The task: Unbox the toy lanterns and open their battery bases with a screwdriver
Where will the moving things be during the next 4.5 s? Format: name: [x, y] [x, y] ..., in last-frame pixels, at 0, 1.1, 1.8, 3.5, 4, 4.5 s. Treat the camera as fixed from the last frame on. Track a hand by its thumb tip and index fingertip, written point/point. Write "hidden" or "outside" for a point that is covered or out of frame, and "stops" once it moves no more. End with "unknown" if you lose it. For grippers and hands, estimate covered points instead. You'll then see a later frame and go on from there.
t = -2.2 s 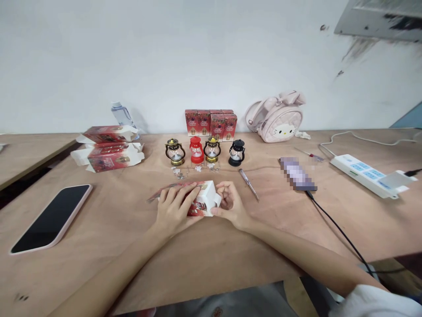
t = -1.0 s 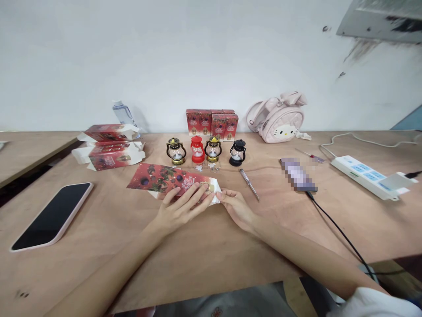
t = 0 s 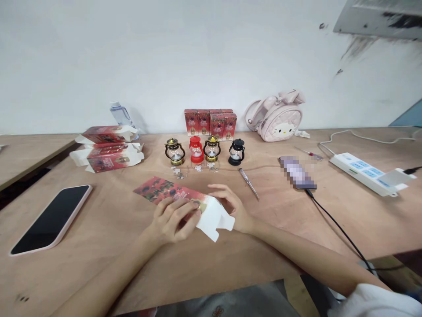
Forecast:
red cardboard lantern box: [186, 202] [191, 213] [74, 152] [103, 175] stops
clear blue water bottle: [122, 117] [122, 117] [122, 117] [127, 117] [138, 118] [147, 119]
left hand: [192, 209]/[199, 214] [181, 210]/[198, 202] [94, 158]/[97, 142] [138, 117]/[103, 104] unknown
right hand: [212, 222]/[210, 196] [219, 214]/[209, 208] [217, 213]/[202, 210] [213, 214]/[204, 213] [213, 208]/[204, 208] [219, 212]/[207, 203]

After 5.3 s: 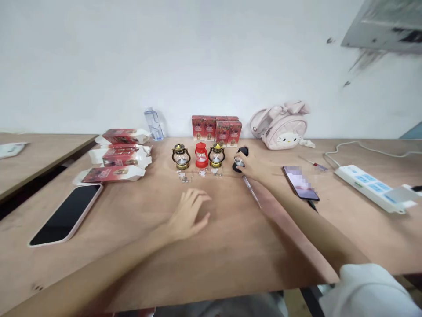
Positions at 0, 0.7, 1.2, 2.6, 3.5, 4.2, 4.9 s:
black toy lantern: [240, 160] [212, 185] [214, 189] [207, 187] [210, 192] stops
left hand: [208, 212]/[212, 200] [218, 192]/[205, 189] [213, 188]/[203, 190] [212, 190]/[209, 176] [209, 194]/[214, 181] stops
right hand: [238, 167]/[236, 157] [229, 189]/[227, 191] [233, 177]/[233, 186] [233, 181]/[232, 178] [236, 174]/[236, 176] [217, 197]/[212, 197] [217, 198]/[212, 196]

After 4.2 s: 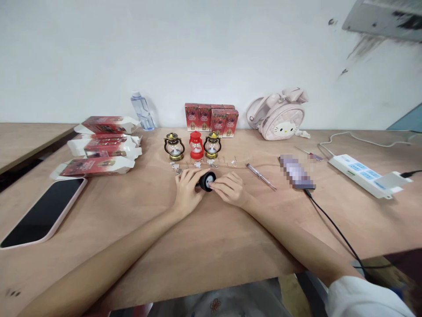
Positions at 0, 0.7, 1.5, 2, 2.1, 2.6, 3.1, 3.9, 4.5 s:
clear-handled screwdriver: [261, 177] [261, 177] [261, 177] [247, 166] [244, 163] [233, 184] [234, 184] [234, 185] [235, 188]
left hand: [204, 184]/[210, 171] [203, 186]/[211, 172] [205, 186]/[205, 175] [205, 185]/[203, 174] [205, 185]/[203, 174] [206, 184]/[202, 173] [206, 184]/[204, 173] [210, 188]/[209, 175] [212, 189]/[211, 178]
right hand: [214, 187]/[209, 187] [213, 188]/[208, 187] [241, 167]/[239, 160] [242, 167]/[242, 167] [238, 163]/[242, 161] [230, 187]/[233, 183] [231, 186]/[230, 185] [230, 186]/[227, 184] [231, 191]/[221, 190]

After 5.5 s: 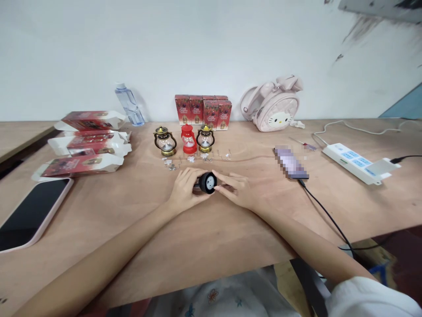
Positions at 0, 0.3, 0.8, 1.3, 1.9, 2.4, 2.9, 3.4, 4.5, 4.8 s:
small white battery cover: [210, 182] [209, 182] [206, 179] [206, 179] [205, 176] [207, 178] [206, 178] [204, 176] hidden hidden
left hand: [211, 190]/[208, 174] [213, 191]/[208, 174] [211, 185]/[205, 171] [211, 186]/[205, 172] [211, 185]/[203, 169] [213, 186]/[206, 167] [212, 185]/[205, 169] [211, 184]/[202, 168] [214, 188]/[207, 169] [216, 193]/[212, 171]
right hand: [217, 188]/[212, 172] [214, 187]/[210, 172] [214, 184]/[209, 181] [215, 184]/[208, 183] [215, 183]/[209, 180] [215, 183]/[218, 189] [215, 183]/[219, 190] [216, 181]/[219, 187] [218, 179]/[215, 180] [217, 182]/[214, 181]

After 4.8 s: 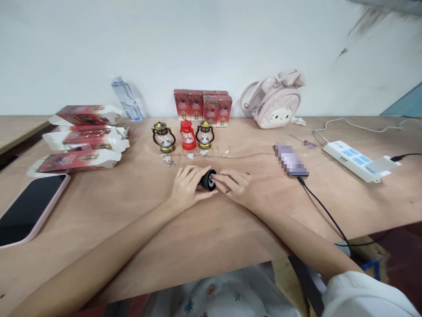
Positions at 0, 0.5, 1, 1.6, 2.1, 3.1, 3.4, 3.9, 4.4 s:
black toy lantern: [207, 180] [208, 181] [208, 180] [207, 180] [207, 180] [208, 182] [208, 182] [208, 182] [223, 148]
clear-handled screwdriver: [231, 187] [233, 188] [234, 189] [229, 187] [228, 188] [229, 188] [229, 187] [231, 188] [240, 155]
left hand: [215, 189]/[211, 168] [216, 191]/[212, 168] [216, 191]/[211, 168] [216, 190]/[211, 168] [216, 192]/[212, 169] [216, 193]/[213, 169] [217, 195]/[213, 170] [216, 194]/[212, 169] [230, 160]/[224, 144]
right hand: [216, 179]/[213, 178] [218, 181]/[213, 181] [217, 180]/[214, 180] [216, 179]/[215, 179] [216, 180]/[216, 179] [217, 181]/[215, 181] [217, 182]/[216, 181] [216, 183]/[215, 181] [228, 152]/[229, 152]

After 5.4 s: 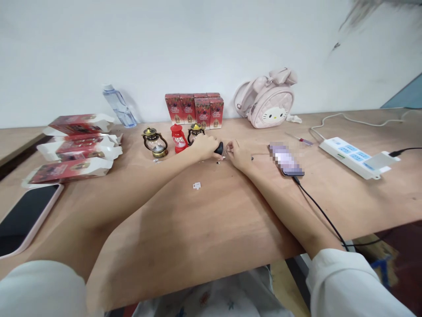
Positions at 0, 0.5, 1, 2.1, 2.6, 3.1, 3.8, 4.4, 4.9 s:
black toy lantern: [218, 148] [214, 133] [219, 133] [220, 137] [220, 137] [219, 137] [219, 133] [215, 135] [214, 136]
clear-handled screwdriver: [237, 158] [238, 159] [235, 161] [246, 159] stops
left hand: [222, 159]/[216, 144] [227, 141]/[227, 144] [235, 144]/[234, 146] [212, 161]/[212, 162] [217, 154]/[219, 155] [222, 164]/[220, 162] [223, 167]/[220, 157] [223, 168]/[221, 160] [219, 160]/[222, 159]
right hand: [228, 148]/[228, 148] [227, 153]/[227, 151] [219, 164]/[219, 163] [220, 161]/[218, 157] [227, 155]/[227, 154] [216, 133]/[220, 123] [214, 125]/[222, 123] [211, 131]/[218, 123] [227, 134]/[231, 132]

